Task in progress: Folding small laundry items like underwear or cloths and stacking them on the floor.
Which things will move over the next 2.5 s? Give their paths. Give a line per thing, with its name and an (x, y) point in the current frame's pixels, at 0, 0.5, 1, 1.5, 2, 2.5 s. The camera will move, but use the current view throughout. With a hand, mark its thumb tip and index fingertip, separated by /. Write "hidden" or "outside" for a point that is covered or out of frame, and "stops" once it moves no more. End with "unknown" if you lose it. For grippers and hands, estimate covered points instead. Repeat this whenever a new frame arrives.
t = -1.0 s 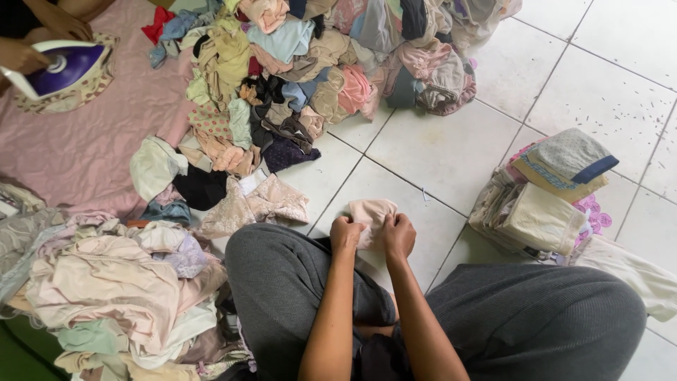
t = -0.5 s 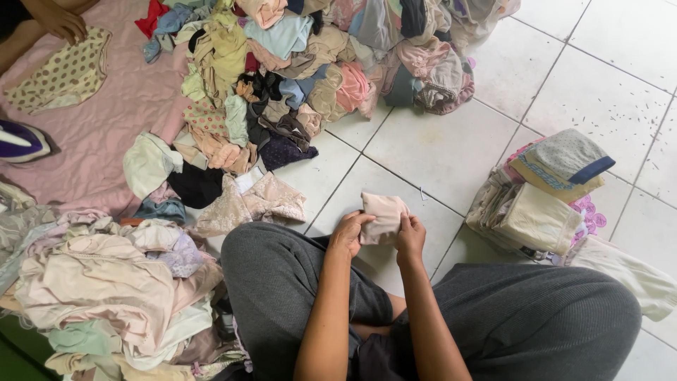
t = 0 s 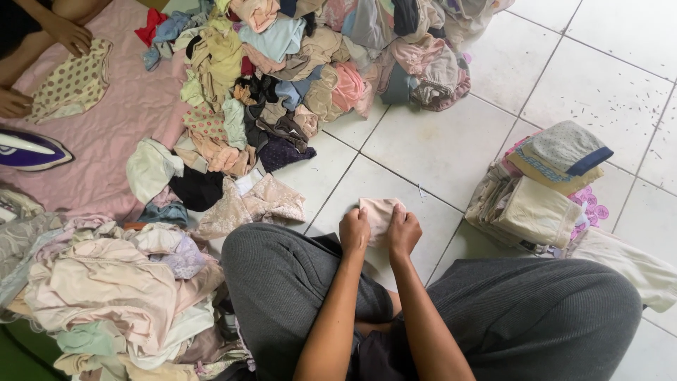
pale pink folded underwear: (380, 219) (385, 220) (452, 210) (546, 212) (542, 208) (550, 211)
left hand: (363, 207)/(366, 219) (376, 213)/(375, 220) (441, 196)/(441, 192) (532, 198)/(528, 193) (524, 186)/(521, 197) (526, 195)/(521, 180)
right hand: (399, 207)/(397, 222) (403, 211)/(402, 218) (480, 209)/(476, 203) (578, 219)/(577, 209) (574, 202)/(570, 204) (588, 202)/(610, 198)

